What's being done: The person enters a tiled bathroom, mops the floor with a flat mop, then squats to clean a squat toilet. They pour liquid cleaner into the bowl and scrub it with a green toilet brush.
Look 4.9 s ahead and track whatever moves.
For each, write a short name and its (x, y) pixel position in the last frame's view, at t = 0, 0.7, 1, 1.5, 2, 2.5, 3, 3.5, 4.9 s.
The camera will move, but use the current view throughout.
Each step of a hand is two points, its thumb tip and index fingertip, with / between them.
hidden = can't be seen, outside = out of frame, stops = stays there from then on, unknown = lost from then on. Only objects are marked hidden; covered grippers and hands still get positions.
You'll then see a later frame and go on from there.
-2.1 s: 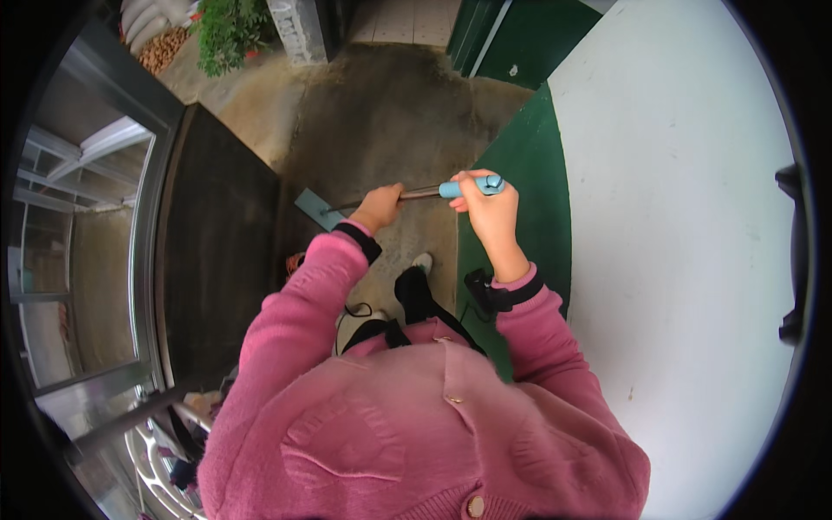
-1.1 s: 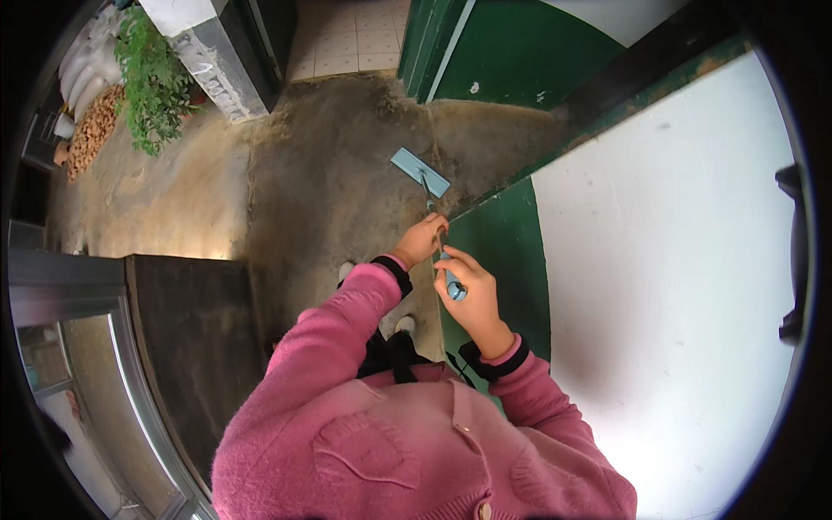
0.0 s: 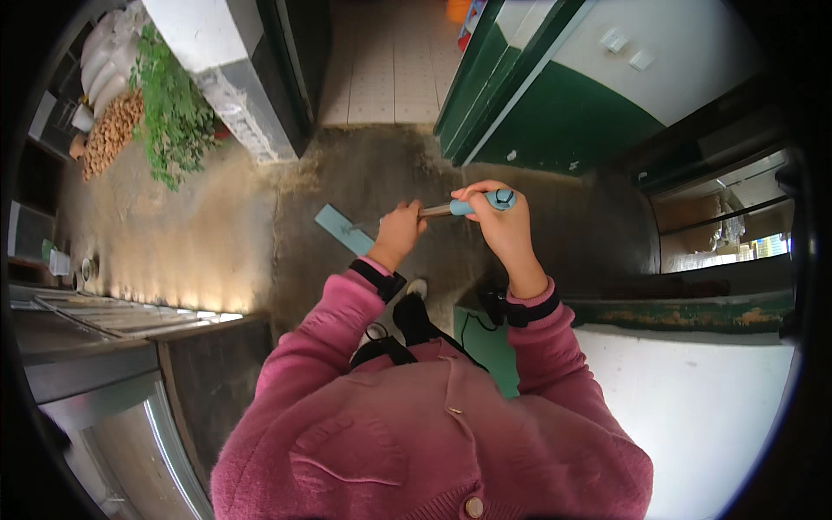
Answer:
light blue flat mop with metal handle: (408, 216) (467, 118) (488, 93) (482, 97) (482, 96) (498, 74) (450, 57) (427, 66) (414, 51)
left hand: (421, 221)/(418, 208) (465, 135)/(460, 130) (478, 112)/(475, 108) (485, 103)/(480, 99) (487, 99)/(481, 97) (490, 96)/(483, 93) (454, 81)/(451, 75) (434, 94)/(426, 87) (439, 70)/(437, 78)
right hand: (471, 196)/(465, 198) (507, 91)/(504, 94) (533, 76)/(537, 66) (590, 67)/(603, 62) (595, 58)/(606, 53) (547, 41)/(541, 34) (486, 16)/(496, 24) (461, 49)/(461, 47) (441, 74)/(443, 74)

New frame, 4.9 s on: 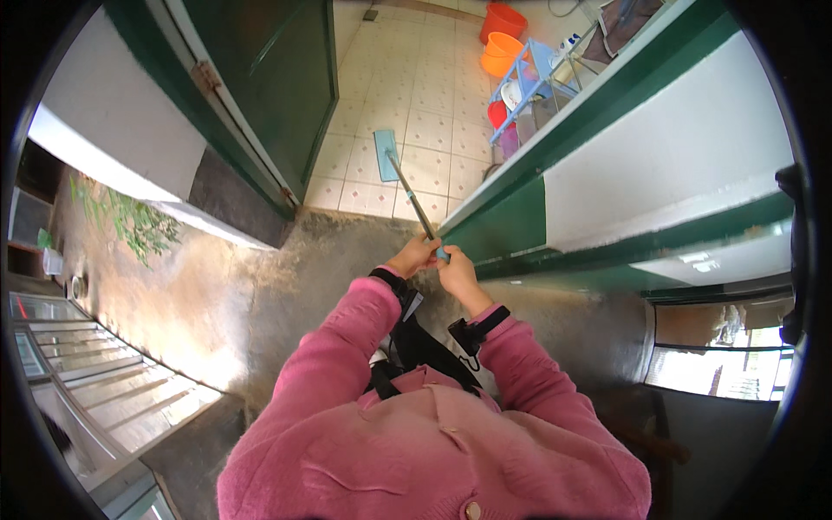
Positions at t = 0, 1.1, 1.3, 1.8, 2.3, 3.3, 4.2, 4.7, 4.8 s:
light blue flat mop with metal handle: (412, 198) (381, 47) (377, 40) (393, 35) (438, 33) (462, 17) (410, 0) (442, 3) (451, 5)
left hand: (441, 238)/(438, 239) (406, 68)/(407, 76) (400, 64)/(400, 70) (409, 57)/(405, 62) (454, 56)/(451, 62) (470, 36)/(466, 40) (427, 20)/(425, 22) (457, 24)/(454, 27) (464, 26)/(461, 29)
right hand: (440, 256)/(445, 248) (406, 70)/(411, 70) (401, 57)/(405, 61) (419, 39)/(415, 45) (469, 39)/(466, 46) (464, 17)/(471, 23) outside/(438, 2) (474, 3)/(471, 7) (480, 5)/(478, 9)

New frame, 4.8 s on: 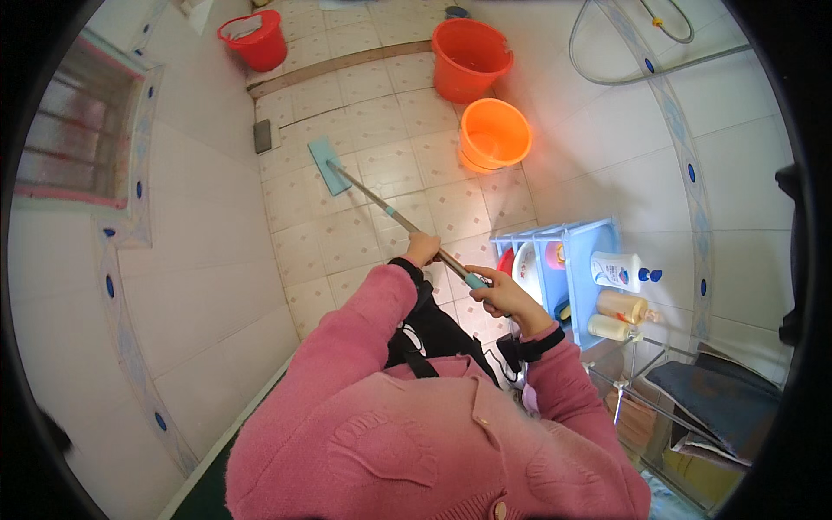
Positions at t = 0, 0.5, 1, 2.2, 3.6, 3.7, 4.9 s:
light blue flat mop with metal handle: (394, 213) (445, 169) (428, 129) (346, 103) outside outside outside
left hand: (435, 234)/(431, 248) (470, 203)/(459, 209) (450, 163)/(447, 168) (385, 130)/(381, 143) (424, 22)/(422, 27) (421, 20)/(419, 25) outside
right hand: (475, 297)/(467, 269) (492, 257)/(493, 230) (454, 211)/(456, 183) (397, 148)/(395, 133) (417, 25)/(420, 19) (415, 21)/(418, 16) outside

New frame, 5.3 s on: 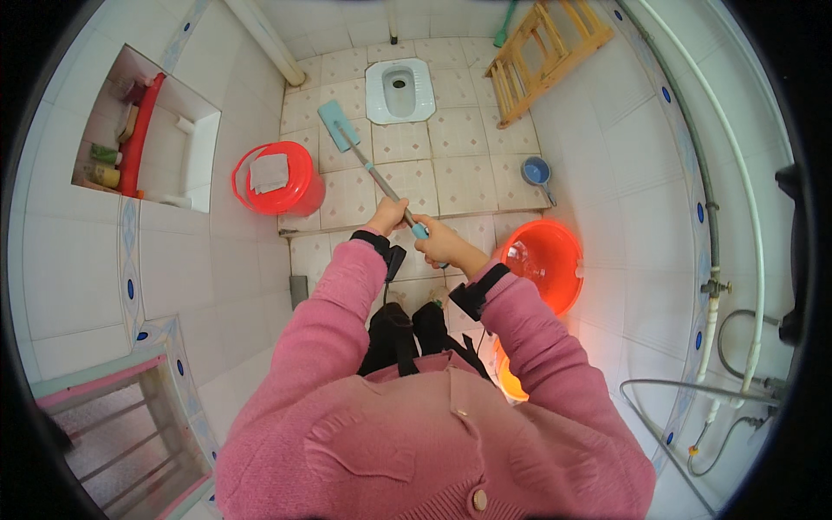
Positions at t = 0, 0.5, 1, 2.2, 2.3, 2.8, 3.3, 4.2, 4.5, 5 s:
light blue flat mop with metal handle: (373, 172) (345, 126) (329, 90) (333, 104) (336, 110) (407, 148) (494, 179) (454, 80) (447, 80) (446, 125)
left hand: (407, 198)/(407, 207) (381, 149)/(380, 157) (372, 117)/(367, 127) (378, 126)/(378, 136) (381, 133)/(382, 144) (466, 182)/(461, 198) (536, 242)/(525, 257) (470, 124)/(463, 133) (456, 116)/(448, 125) (455, 172)/(445, 181)
right hand: (418, 246)/(413, 218) (385, 179)/(383, 160) (364, 133)/(370, 119) (379, 146)/(378, 130) (387, 152)/(384, 137) (495, 218)/(481, 194) (562, 293)/(555, 264) (450, 134)/(464, 128) (431, 124)/(445, 121) (418, 196)/(436, 188)

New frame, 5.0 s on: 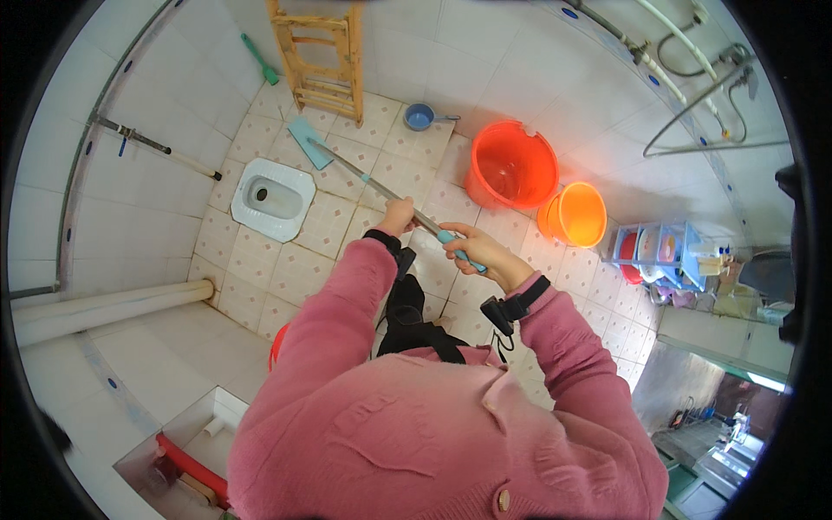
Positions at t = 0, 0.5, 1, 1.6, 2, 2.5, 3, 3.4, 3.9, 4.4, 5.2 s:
light blue flat mop with metal handle: (372, 182) (414, 222) (376, 177) (370, 167) (410, 210) (478, 268) (463, 237) (447, 201) (464, 206) (518, 277) (568, 376)
left hand: (412, 197)/(414, 210) (441, 236)/(442, 250) (401, 199)/(401, 211) (390, 184)/(388, 193) (433, 224)/(430, 234) (498, 277)/(492, 291) (484, 258)/(478, 270) (464, 224)/(458, 235) (458, 200)/(456, 206) (506, 262)/(501, 272) (552, 367)/(547, 372)
right hand: (448, 250)/(441, 228) (478, 309)/(473, 283) (422, 261)/(421, 236) (410, 244)/(411, 223) (475, 298)/(469, 271) (545, 367)/(538, 339) (523, 344)/(519, 316) (495, 302)/(493, 278) (508, 304)/(516, 276) (577, 364)/(581, 359) (593, 453)/(597, 449)

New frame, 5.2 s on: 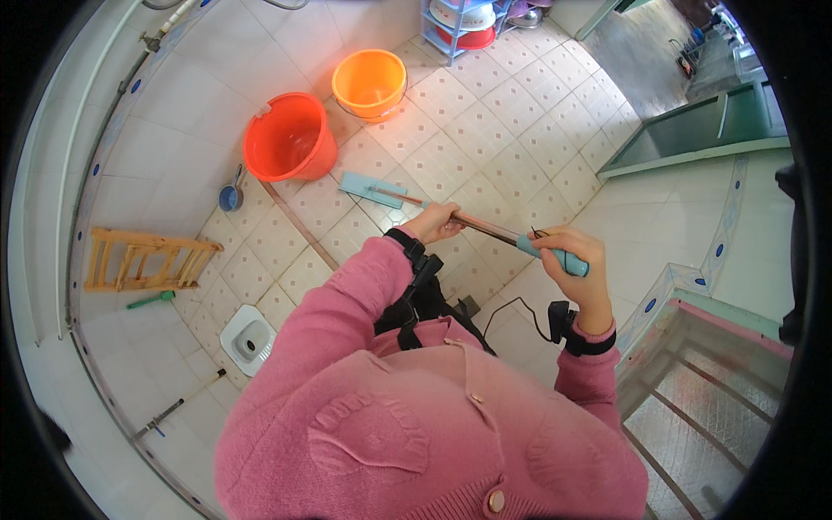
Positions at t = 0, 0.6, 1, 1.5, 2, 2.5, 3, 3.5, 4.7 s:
light blue flat mop with metal handle: (441, 211) (428, 171) (419, 164) (387, 143) (421, 165) (490, 185) (502, 145) (494, 125) (546, 87)
left hand: (458, 206)/(460, 214) (447, 179)/(449, 190) (439, 172)/(439, 182) (399, 150)/(398, 156) (433, 175)/(432, 190) (514, 206)/(505, 223) (521, 171)/(512, 179) (511, 148)/(502, 154) (545, 113)/(536, 123)
right hand: (545, 249)/(542, 241) (525, 212)/(520, 201) (511, 206)/(505, 193) (440, 197)/(436, 183) (480, 217)/(477, 206) (571, 255)/(568, 247) (539, 213)/(541, 201) (541, 178)/(539, 168) (606, 127)/(605, 122)

